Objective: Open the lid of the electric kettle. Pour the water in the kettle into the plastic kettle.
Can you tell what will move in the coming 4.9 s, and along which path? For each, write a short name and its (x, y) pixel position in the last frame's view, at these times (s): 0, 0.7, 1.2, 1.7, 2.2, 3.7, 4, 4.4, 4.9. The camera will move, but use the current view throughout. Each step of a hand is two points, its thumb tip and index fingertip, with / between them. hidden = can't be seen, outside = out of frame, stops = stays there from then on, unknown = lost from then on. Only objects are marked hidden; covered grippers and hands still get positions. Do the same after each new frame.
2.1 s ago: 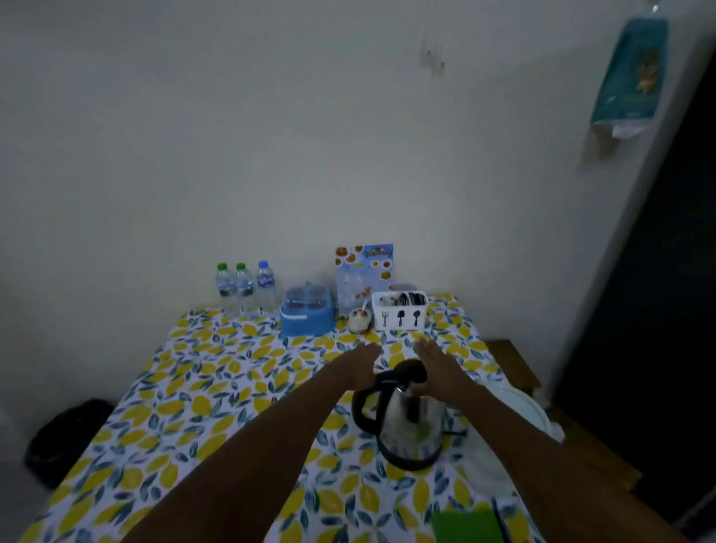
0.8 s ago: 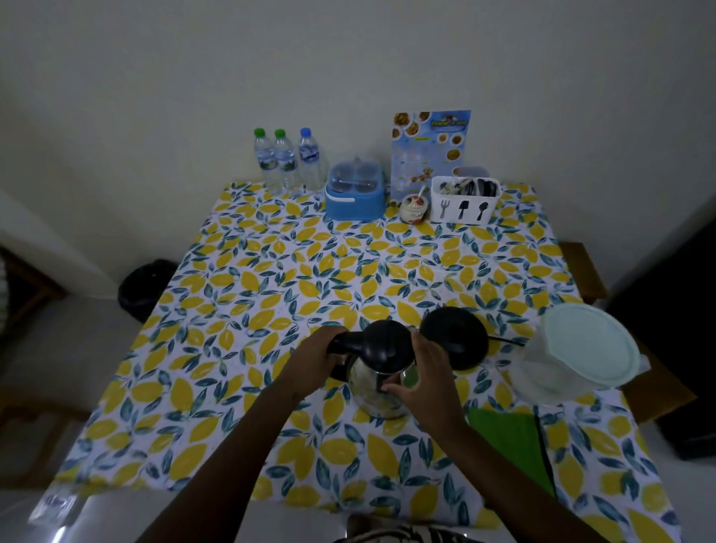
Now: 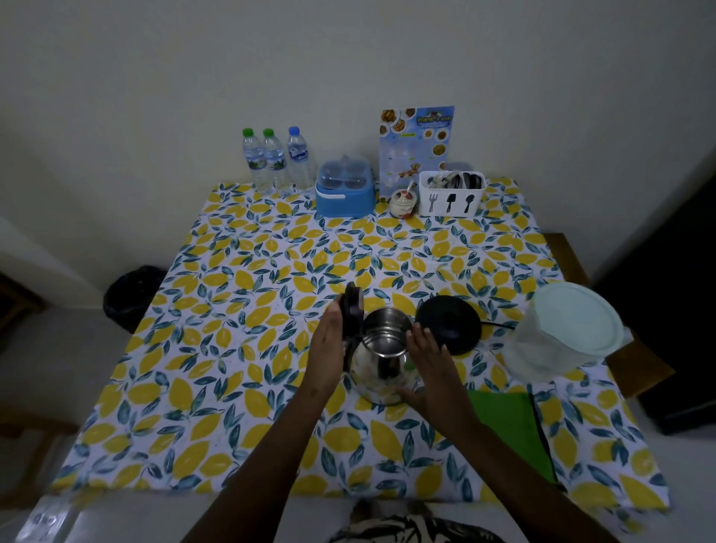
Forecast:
clear plastic pitcher with mint lid: (559, 334) (559, 334) (559, 334) (554, 333) (503, 321) (468, 321) stops
left hand: (341, 308)/(347, 294) (427, 346)/(435, 320) (584, 353)/(578, 319) (580, 360)/(581, 325) (527, 357)/(522, 286) (474, 348)/(422, 288) (471, 346)/(421, 285) (468, 344)/(420, 283) (472, 347)/(433, 281)
right hand: (392, 382)/(409, 331) (463, 385)/(486, 346) (636, 350)/(649, 334) (594, 323)/(601, 349) (550, 296)/(557, 327) (456, 273)/(485, 289) (453, 271)/(482, 288) (451, 270)/(473, 284) (469, 270)/(492, 292)

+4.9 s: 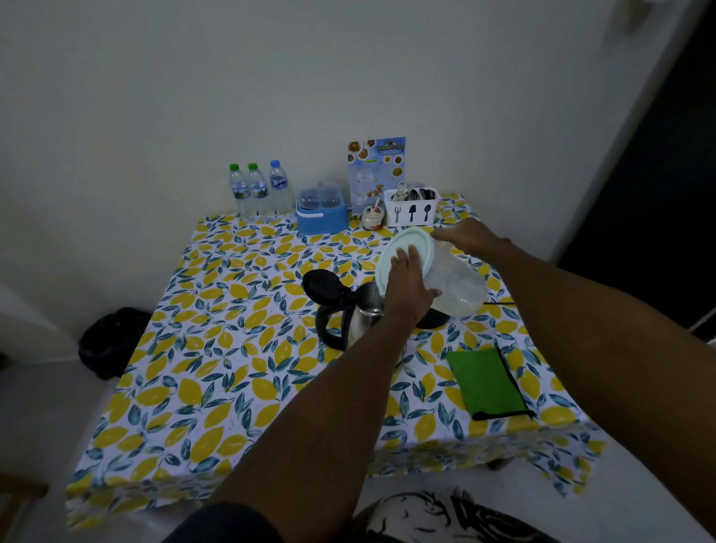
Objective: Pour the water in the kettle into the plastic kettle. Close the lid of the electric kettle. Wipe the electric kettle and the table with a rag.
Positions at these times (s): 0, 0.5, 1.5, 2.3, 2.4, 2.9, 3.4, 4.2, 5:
steel electric kettle with black lid and handle: (366, 317) (366, 317) (366, 317) (375, 326) (378, 328) (381, 327) (376, 321) (376, 321) (371, 335)
clear plastic pitcher with mint lid: (433, 274) (469, 288) (510, 295) stops
green rag with black trim: (489, 383) (489, 383) (489, 383) (489, 383) (489, 383) (489, 383) (489, 383) (464, 351) (377, 294)
left hand: (442, 293)/(406, 248) (481, 305)/(470, 257) (502, 302)/(495, 276) (356, 297)/(342, 262) (374, 302)/(377, 274) (384, 305)/(389, 293) (430, 362)/(433, 347) (423, 337)/(428, 326) (341, 304)/(335, 297)
right hand: (431, 234)/(450, 250) (498, 256)/(509, 271) (527, 289)/(538, 266) (392, 337)/(413, 299) (395, 335)/(413, 300) (395, 336)/(413, 300) (451, 368)/(463, 347) (466, 332)/(466, 327) (348, 283)/(359, 286)

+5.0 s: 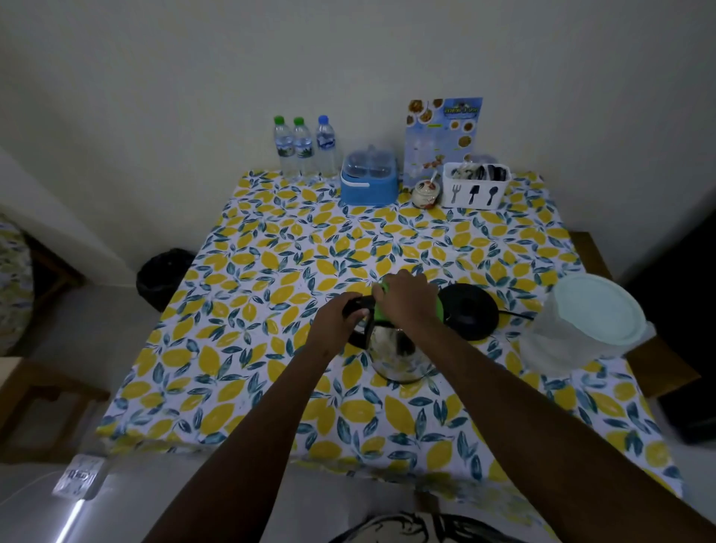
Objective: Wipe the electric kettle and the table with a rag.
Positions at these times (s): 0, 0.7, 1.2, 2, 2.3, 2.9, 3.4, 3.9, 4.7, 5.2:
steel electric kettle with black lid and handle: (397, 340) (403, 335) (401, 327) (402, 324) (397, 301) (390, 286) stops
green rag with black trim: (409, 302) (417, 290) (397, 360) (425, 356) (446, 339) (442, 365) (394, 398) (399, 405) (438, 400) (439, 386)
left hand: (366, 307)/(361, 297) (368, 310)/(367, 298) (361, 317)/(365, 295) (365, 313)/(361, 297) (361, 294)/(356, 281) (348, 353)/(332, 325) (347, 401)/(327, 356) (347, 404)/(327, 355) (363, 410)/(330, 358) (362, 405)/(322, 365)
right hand: (378, 285)/(391, 287) (415, 288)/(409, 301) (422, 330)/(415, 337) (438, 347)/(423, 346) (448, 344)/(455, 332) (414, 365)/(421, 346) (376, 417)/(363, 387) (382, 416)/(367, 387) (421, 412)/(411, 382) (420, 387)/(417, 364)

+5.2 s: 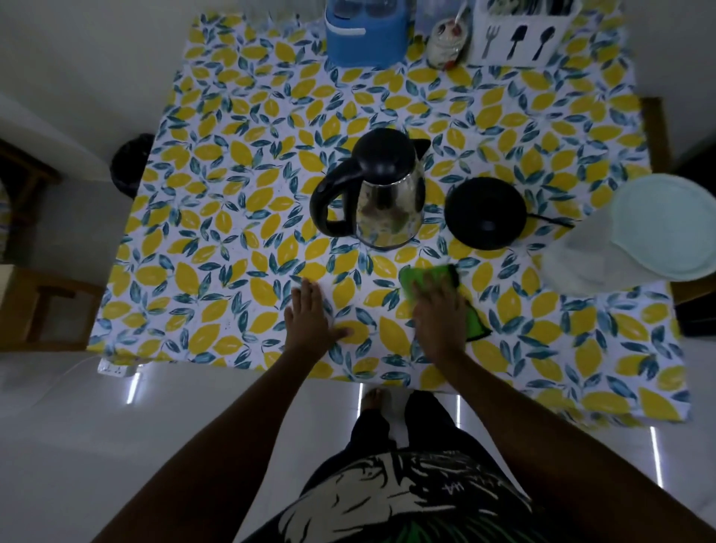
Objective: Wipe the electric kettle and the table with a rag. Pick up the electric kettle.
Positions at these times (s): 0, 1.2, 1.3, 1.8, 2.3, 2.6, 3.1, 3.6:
steel electric kettle with black lid and handle: (387, 191) (387, 191) (387, 191) (387, 191) (382, 193) (383, 193) (463, 173) (499, 183)
green rag with black trim: (442, 300) (479, 321) (498, 316) (504, 316) (493, 330) stops
left hand: (355, 327)/(310, 284) (395, 344)/(378, 301) (418, 340)/(404, 296) (438, 306)/(433, 271) (344, 206)/(333, 174) (338, 193)/(337, 185) (424, 154)/(424, 139) (463, 154)/(470, 137)
right hand: (420, 308)/(418, 281) (465, 327)/(460, 300) (479, 319)/(489, 291) (477, 309)/(488, 280) (383, 214)/(403, 146) (376, 210)/(396, 140) (457, 188)/(516, 113) (491, 192)/(554, 128)

